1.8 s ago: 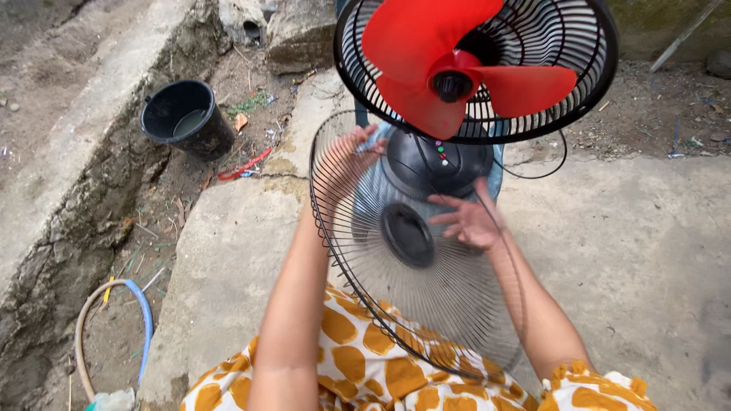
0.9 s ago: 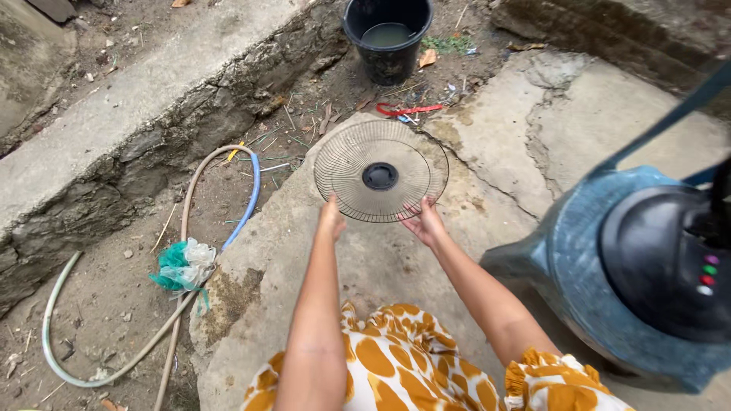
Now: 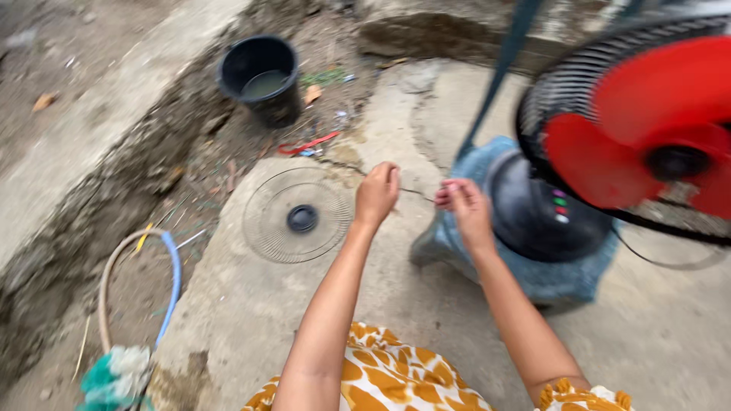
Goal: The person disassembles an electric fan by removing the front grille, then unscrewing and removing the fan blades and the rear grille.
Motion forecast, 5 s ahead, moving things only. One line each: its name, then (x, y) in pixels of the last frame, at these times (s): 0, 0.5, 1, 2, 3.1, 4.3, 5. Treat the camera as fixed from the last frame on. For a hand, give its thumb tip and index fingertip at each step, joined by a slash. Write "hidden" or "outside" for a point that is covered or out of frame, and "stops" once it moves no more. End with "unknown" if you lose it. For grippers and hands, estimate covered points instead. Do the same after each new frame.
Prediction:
red fan blades: (674, 143) (708, 156) (647, 144) (646, 146) (638, 148) (645, 146) (650, 150)
black blade cap: (676, 162) (676, 162) (633, 171) (627, 168) (611, 166) (642, 174) (638, 175)
left hand: (394, 173)/(393, 171) (677, 190)/(619, 197) (647, 176)/(594, 181) (636, 163)/(589, 178) (587, 175)/(568, 164) (643, 169)/(611, 161) (612, 159)/(608, 170)
right hand: (452, 187)/(443, 186) outside (678, 189)/(701, 152) (674, 187)/(696, 150) (674, 184)/(697, 153) (675, 187)/(698, 150) (687, 192)/(703, 147)

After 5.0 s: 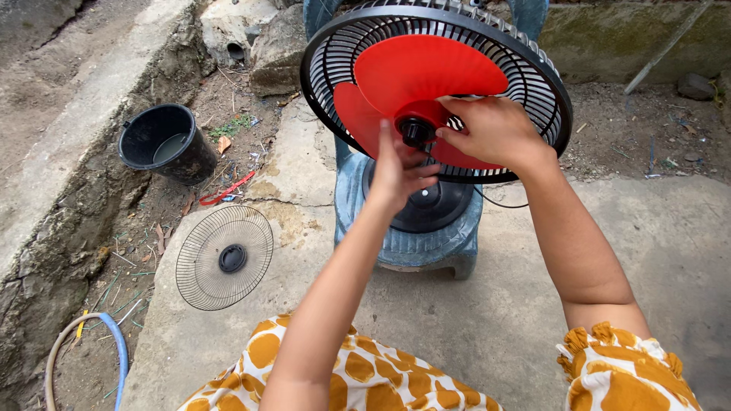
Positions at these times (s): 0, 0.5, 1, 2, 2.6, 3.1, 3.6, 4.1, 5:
black blade cap: (416, 131) (414, 131) (415, 130) (410, 134) (408, 132) (413, 133) (410, 131) (398, 145) (403, 120)
left hand: (396, 125)/(408, 134) (393, 122)/(409, 130) (403, 118)/(410, 126) (423, 133)/(392, 120) (424, 124)/(394, 121) (423, 152)/(417, 128) (416, 130)/(383, 125) (412, 147)/(397, 134) (415, 133)/(405, 67)
right hand: (442, 133)/(441, 98) (441, 134)/(440, 97) (442, 134)/(442, 98) (442, 138)/(444, 104) (443, 139)/(441, 106) (441, 141)/(444, 112) (438, 141)/(443, 113) (444, 139)/(449, 108) (423, 140)/(449, 100)

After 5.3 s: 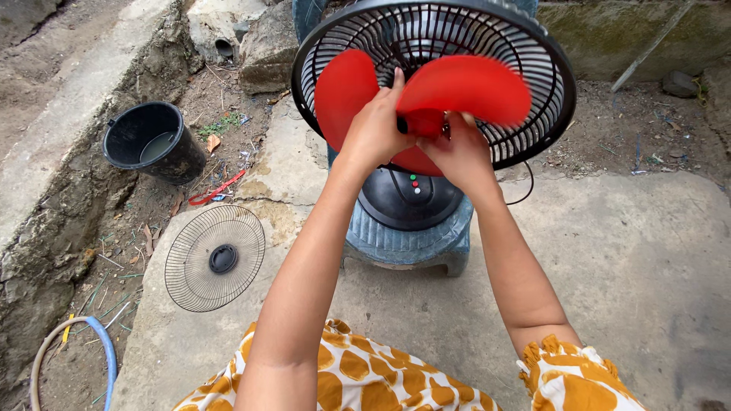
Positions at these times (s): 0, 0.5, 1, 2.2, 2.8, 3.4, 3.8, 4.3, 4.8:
red fan blades: (420, 119) (434, 143) (272, 189) (227, 250) stops
black blade cap: (402, 123) (407, 150) (231, 187) (213, 278) stops
left hand: (415, 143)/(404, 65) (420, 168)/(427, 125) (244, 168)/(243, 173) (301, 159)/(301, 158) (443, 104)/(405, 114) (441, 90)/(430, 118) (431, 86)/(423, 117) (443, 92)/(437, 110) (413, 78)/(434, 100)
right hand: (420, 142)/(439, 114) (425, 170)/(442, 118) (338, 192)/(334, 186) (380, 155)/(377, 151) (516, 137)/(536, 134) (555, 80)/(566, 52) (553, 80)/(563, 54) (552, 85)/(564, 56) (544, 89)/(555, 55)

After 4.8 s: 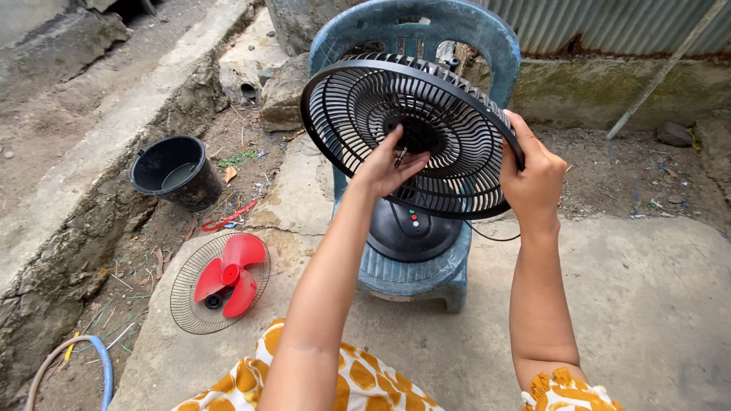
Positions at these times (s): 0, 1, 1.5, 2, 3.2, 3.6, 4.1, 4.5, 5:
black rear fan grille: (413, 137) (412, 138) (414, 134) (413, 134) (419, 133) (432, 136) (431, 133) (435, 138) (433, 132)
black grille lock nut: (411, 139) (407, 140) (409, 134) (407, 137) (412, 140) (424, 141) stops
left hand: (400, 124)/(420, 143) (415, 130)/(404, 138) (419, 135)/(392, 154) (415, 130)/(406, 157) (344, 89)/(308, 62) (334, 100)/(328, 85) stops
right hand: (505, 137)/(510, 110) (505, 138)/(513, 113) (504, 138)/(509, 110) (506, 133)/(513, 108) (423, 191)/(431, 183) (416, 129)/(425, 169) (422, 128)/(422, 146) (425, 131)/(422, 155) (418, 126)/(419, 150)

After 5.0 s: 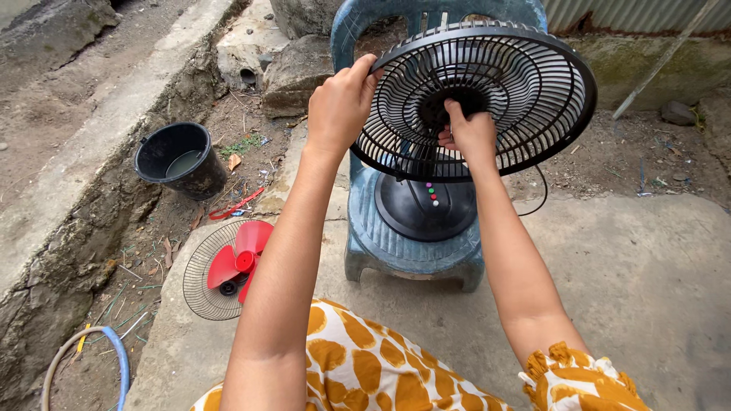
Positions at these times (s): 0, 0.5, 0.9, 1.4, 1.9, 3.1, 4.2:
right hand: (448, 101)/(447, 126) (457, 102)/(447, 122) (461, 102)/(446, 124) (459, 102)/(445, 127) (450, 101)/(453, 122) (440, 113)/(464, 126) (472, 100)/(439, 120)

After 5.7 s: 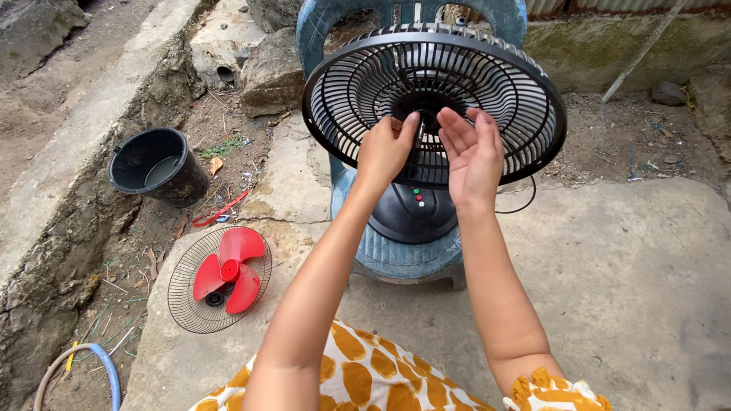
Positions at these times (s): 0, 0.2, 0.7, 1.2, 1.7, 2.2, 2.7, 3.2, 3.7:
black rear fan grille: (434, 110) (434, 110) (434, 110) (434, 110) (434, 110) (434, 110) (409, 128) (337, 229) (230, 201)
black grille lock nut: (423, 119) (416, 114) (421, 117) (416, 121) (415, 123) (413, 131) (414, 148) (324, 222) (223, 232)
left hand: (417, 113)/(402, 127) (433, 104)/(411, 129) (424, 115)/(406, 107) (400, 119)/(404, 123) (425, 122)/(399, 105) (399, 121)/(414, 126) (385, 127)/(408, 139) (323, 179)/(333, 174) (218, 234)/(215, 221)
right hand: (481, 118)/(472, 113) (481, 118)/(474, 118) (447, 136)/(445, 119) (459, 135)/(453, 118) (439, 143)/(437, 120) (511, 125)/(576, 103) (518, 147)/(525, 129) (431, 228)/(437, 209) (313, 201)/(306, 204)

